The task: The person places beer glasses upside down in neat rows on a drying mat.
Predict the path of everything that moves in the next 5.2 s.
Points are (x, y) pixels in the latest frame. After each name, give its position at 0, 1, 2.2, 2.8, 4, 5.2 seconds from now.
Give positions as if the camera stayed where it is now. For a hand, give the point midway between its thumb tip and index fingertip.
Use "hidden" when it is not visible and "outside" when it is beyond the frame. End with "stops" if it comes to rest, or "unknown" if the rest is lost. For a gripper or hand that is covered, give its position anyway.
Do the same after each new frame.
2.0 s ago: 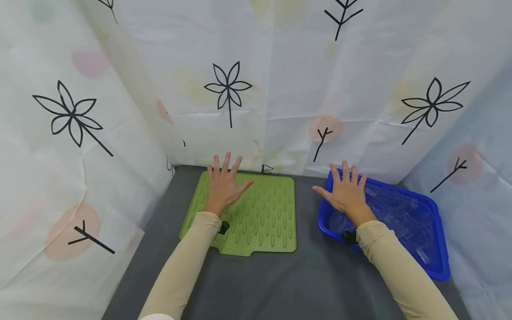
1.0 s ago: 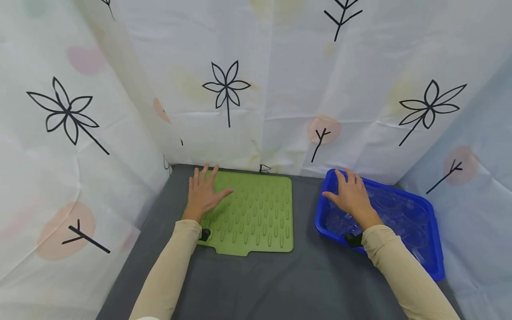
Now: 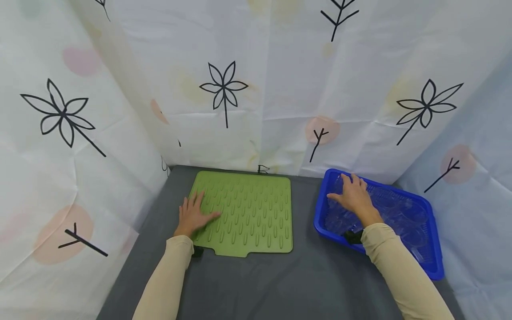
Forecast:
clear beer glass with handle: hidden (343, 190) (341, 190) (343, 185) (316, 175) (284, 179)
right hand: (336, 185) (342, 184) (343, 177) (343, 174) (322, 166) (290, 173)

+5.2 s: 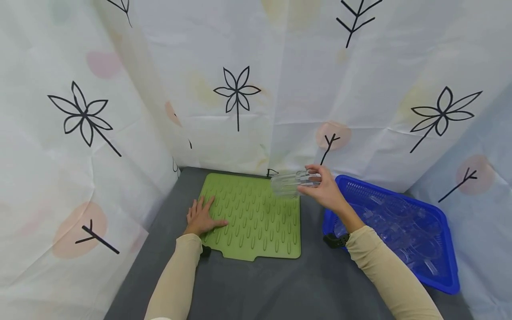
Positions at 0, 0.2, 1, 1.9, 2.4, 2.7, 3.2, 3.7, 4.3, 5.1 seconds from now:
clear beer glass with handle: (294, 183) (290, 184) (269, 186) (261, 190) (256, 191) (251, 192) (249, 196) (241, 196) stops
right hand: (301, 177) (297, 176) (277, 180) (269, 185) (263, 186) (258, 188) (255, 192) (250, 191) (249, 190) (250, 195)

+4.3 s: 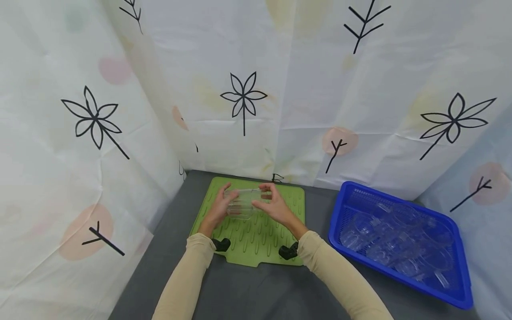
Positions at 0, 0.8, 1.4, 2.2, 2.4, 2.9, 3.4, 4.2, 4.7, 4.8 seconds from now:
clear beer glass with handle: (246, 202) (244, 201) (243, 198) (237, 194) (233, 192) (227, 185) (226, 181) stops
left hand: (232, 187) (238, 188) (237, 187) (236, 186) (233, 184) (231, 177) stops
right hand: (254, 194) (255, 199) (264, 198) (270, 199) (272, 199) (281, 196) (289, 195) (296, 194) (301, 194) (302, 195)

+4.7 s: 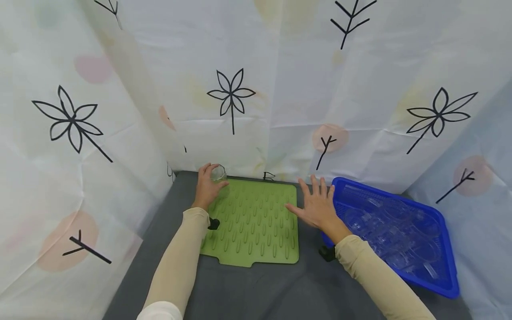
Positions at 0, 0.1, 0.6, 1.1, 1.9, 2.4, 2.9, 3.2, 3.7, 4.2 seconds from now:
left hand: (221, 174) (222, 174) (212, 176) (206, 197) (213, 211) unknown
right hand: (292, 193) (293, 193) (293, 195) (298, 193) (313, 193) (332, 196) (352, 200) (364, 201) (366, 216) (367, 223)

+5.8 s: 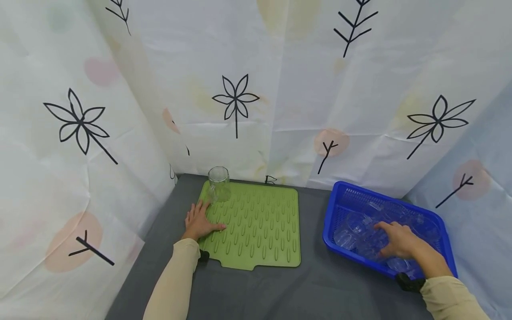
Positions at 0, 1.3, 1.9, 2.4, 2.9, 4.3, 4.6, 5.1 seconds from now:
clear ribbed beer glass: (379, 242) (392, 221) (391, 211) (375, 199) (357, 191) (307, 189) (299, 190) (282, 193)
right hand: (377, 244) (397, 213) (395, 200) (380, 193) (367, 187) (319, 187) (309, 187) (291, 189)

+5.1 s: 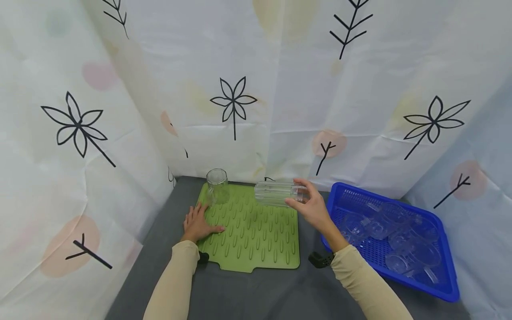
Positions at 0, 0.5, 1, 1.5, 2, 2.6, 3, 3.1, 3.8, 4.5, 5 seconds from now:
clear ribbed beer glass: (280, 194) (268, 195) (261, 197) (259, 197) (258, 199) (257, 200) (256, 198) (256, 197) (253, 196) (251, 196) (249, 196)
right hand: (290, 190) (277, 192) (270, 194) (268, 195) (267, 197) (266, 197) (265, 195) (266, 194) (265, 194) (267, 200) (277, 203)

